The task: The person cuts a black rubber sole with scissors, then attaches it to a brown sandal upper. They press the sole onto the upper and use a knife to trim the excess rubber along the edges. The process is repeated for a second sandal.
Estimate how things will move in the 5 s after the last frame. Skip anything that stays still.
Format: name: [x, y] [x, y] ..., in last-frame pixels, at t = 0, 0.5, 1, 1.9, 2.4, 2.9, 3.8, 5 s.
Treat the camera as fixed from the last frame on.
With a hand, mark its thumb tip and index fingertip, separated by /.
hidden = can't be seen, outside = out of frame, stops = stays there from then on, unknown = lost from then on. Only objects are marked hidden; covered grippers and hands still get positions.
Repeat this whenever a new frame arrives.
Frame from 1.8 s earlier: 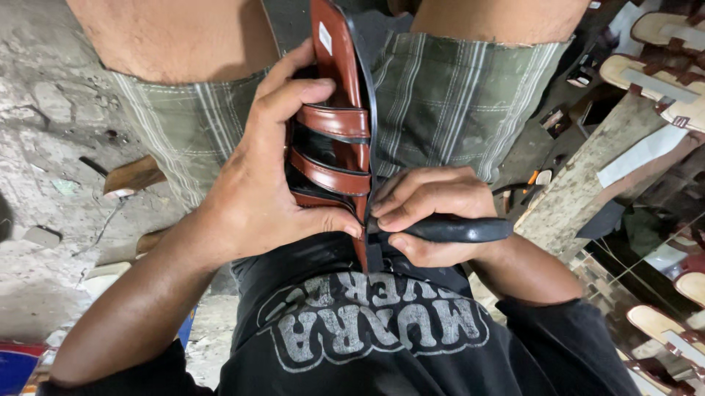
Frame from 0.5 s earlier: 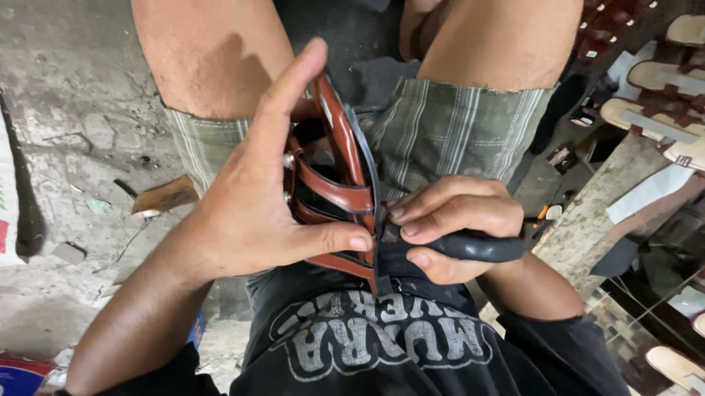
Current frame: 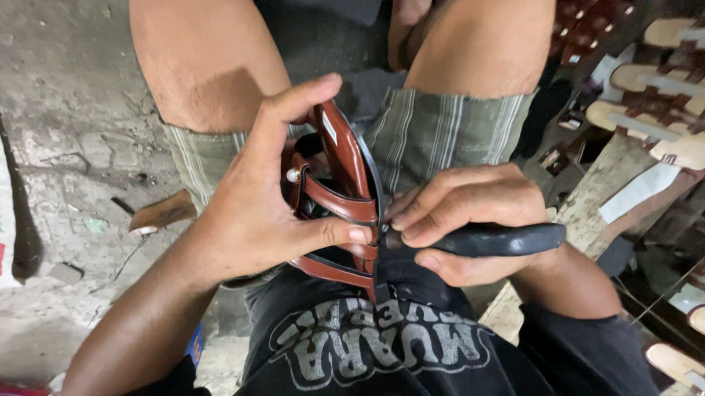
brown strappy sandal: [342, 198] [363, 195] [351, 170] [390, 221] [403, 201] [404, 212] [389, 173] [385, 220]
black-handled trimming knife: [485, 239] [536, 235] [465, 213] [547, 251] [552, 241] [566, 252] [516, 222] [487, 264]
left hand: [368, 245]/[325, 82] [386, 244]/[343, 81] [368, 221]/[327, 46] [410, 271]/[396, 140] [424, 230]/[423, 117] [431, 237]/[433, 150] [401, 218]/[401, 74] [394, 256]/[429, 184]
right hand: [413, 252]/[412, 234] [433, 252]/[429, 234] [415, 221]/[415, 202] [456, 273]/[457, 256] [473, 236]/[477, 217] [484, 252]/[483, 234] [461, 222]/[460, 202] [432, 269]/[434, 253]

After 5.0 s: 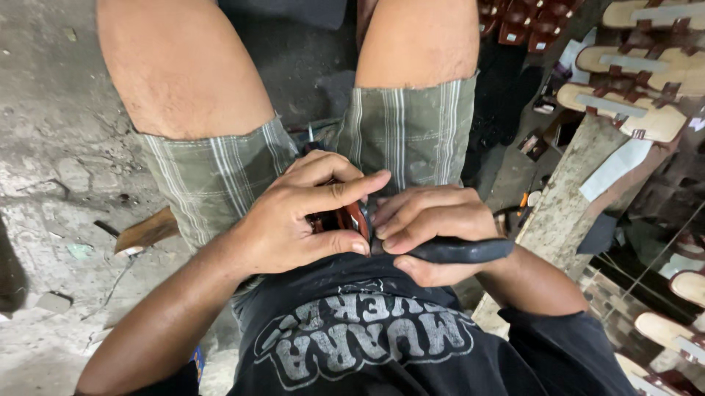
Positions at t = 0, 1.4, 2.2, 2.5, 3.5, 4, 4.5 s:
brown strappy sandal: [350, 218] [334, 197] [350, 190] [339, 170] [336, 181] [345, 179] [354, 194]
black-handled trimming knife: [449, 250] [443, 237] [443, 235] [431, 251] [443, 250] [440, 246] [446, 241]
left hand: [364, 253]/[387, 179] [372, 277]/[381, 183] [375, 225]/[380, 167] [360, 199]/[285, 76] [357, 272]/[363, 170] [362, 275]/[372, 194] [343, 247]/[331, 86]
right hand: [400, 260]/[400, 245] [388, 262]/[383, 247] [395, 253]/[398, 197] [373, 246]/[393, 207] [397, 268]/[396, 255] [396, 266]/[392, 255] [412, 258]/[409, 245]

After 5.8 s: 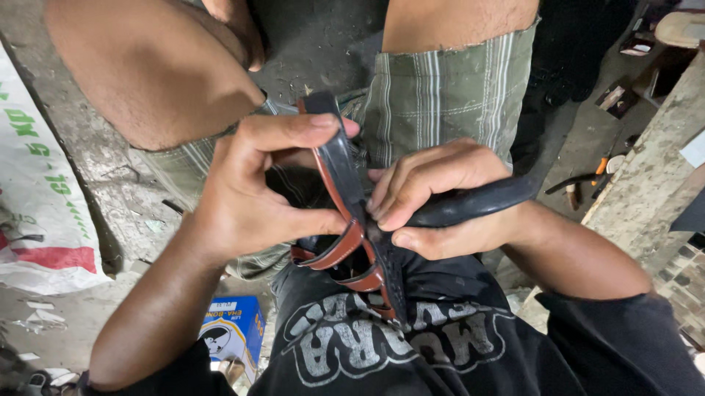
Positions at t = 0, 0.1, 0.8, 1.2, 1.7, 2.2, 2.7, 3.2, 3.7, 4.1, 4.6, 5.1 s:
brown strappy sandal: [352, 218] [352, 218] [358, 215] [359, 215] [367, 144] [425, 102] [409, 128] [414, 119] [341, 87] [356, 187] [377, 205] [351, 90]
black-handled trimming knife: [463, 205] [468, 201] [474, 187] [480, 179] [471, 181] [464, 183] stops
left hand: [348, 227]/[321, 131] [351, 230]/[325, 138] [344, 219]/[326, 127] [348, 225]/[330, 139] [364, 205]/[346, 74] [341, 99]/outside [376, 122]/[385, 89] [383, 93]/[391, 68] [171, 64]/[359, 21] [242, 203]/[292, 133] [320, 195]/[347, 172] [314, 120]/[326, 71]
right hand: [395, 240]/[393, 227] [397, 243]/[395, 230] [404, 228]/[399, 210] [402, 226]/[395, 209] [445, 213]/[422, 165] [541, 127]/[534, 92] [452, 118]/[472, 119] [462, 116]/[462, 125] [373, 168]/[359, 143] [415, 184]/[426, 157] [403, 191]/[415, 168] [378, 156]/[379, 108]

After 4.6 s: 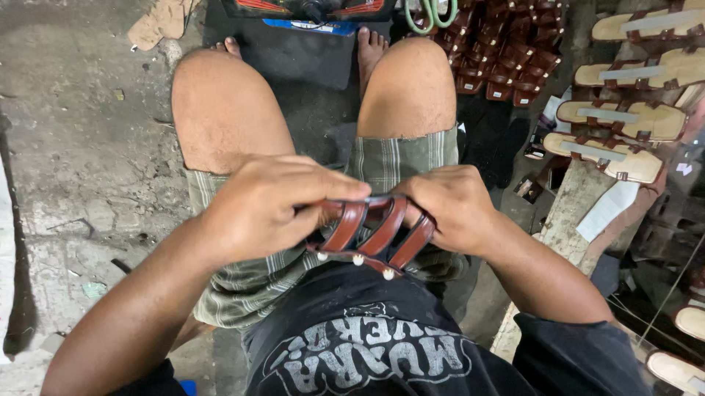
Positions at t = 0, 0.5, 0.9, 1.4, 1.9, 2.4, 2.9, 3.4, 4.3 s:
brown strappy sandal: [369, 229] [353, 140] [340, 156] [319, 142] [199, 111] [154, 200] [160, 193] [161, 188] [157, 179]
left hand: [330, 211]/[357, 189] [335, 151]/[348, 119] [326, 157]/[336, 135] [299, 134]/[310, 102] [73, 113]/[172, 80] [92, 207]/[116, 177] [160, 220]/[179, 223] [211, 190]/[191, 210] [157, 162]/[145, 179]
right hand: [395, 211]/[402, 197] [373, 187]/[375, 153] [357, 207]/[357, 182] [346, 201]/[332, 195] [331, 183]/[322, 167] [413, 81]/[406, 87] [385, 60]/[384, 71] [383, 73]/[386, 84] [367, 100]/[370, 102]

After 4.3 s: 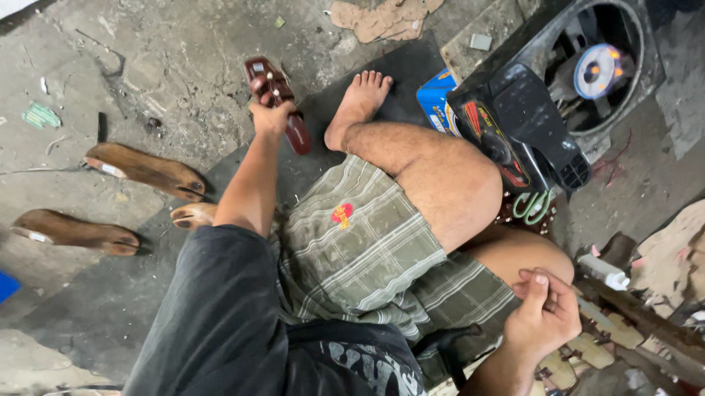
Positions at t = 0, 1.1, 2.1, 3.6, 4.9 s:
brown strappy sandal: [278, 101] [492, 350] [507, 291] [255, 30] [625, 349]
left hand: [298, 95]/[265, 89] [497, 315]/[490, 301] [536, 250]/[531, 261] [284, 87]/[236, 69] [507, 283]/[567, 296]
right hand: [540, 273]/[535, 272] [548, 354]/[508, 341] [475, 335]/[454, 306] [554, 278]/[544, 281] [580, 375]/[659, 359]

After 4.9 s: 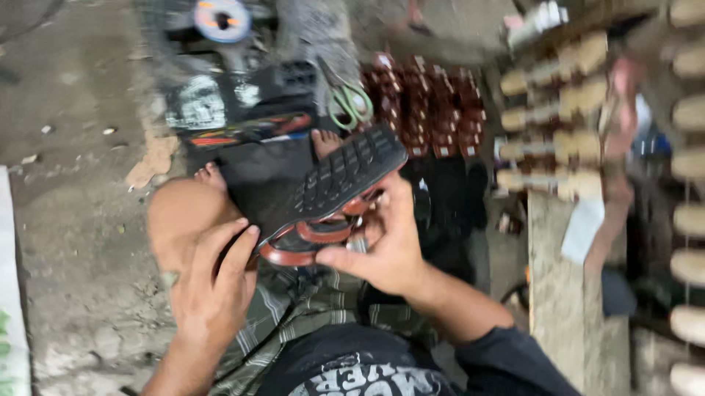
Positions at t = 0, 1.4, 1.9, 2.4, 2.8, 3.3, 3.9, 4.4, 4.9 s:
green-handled scissors: [343, 97] [343, 97] [343, 97] [343, 97] [346, 112] [396, 109] [310, 124] [387, 217] [356, 317]
black rubber sole: [226, 97] [226, 97] [226, 97] [226, 97] [231, 131] [193, 88] [132, 78] [254, 256] [286, 316]
left hand: [254, 254]/[252, 228] [262, 186]/[250, 159] [260, 187]/[246, 160] [276, 154]/[263, 125] [320, 122]/[312, 68] [209, 107]/[168, 50] [116, 94]/[57, 44] [237, 278]/[217, 247] [259, 348]/[254, 309]

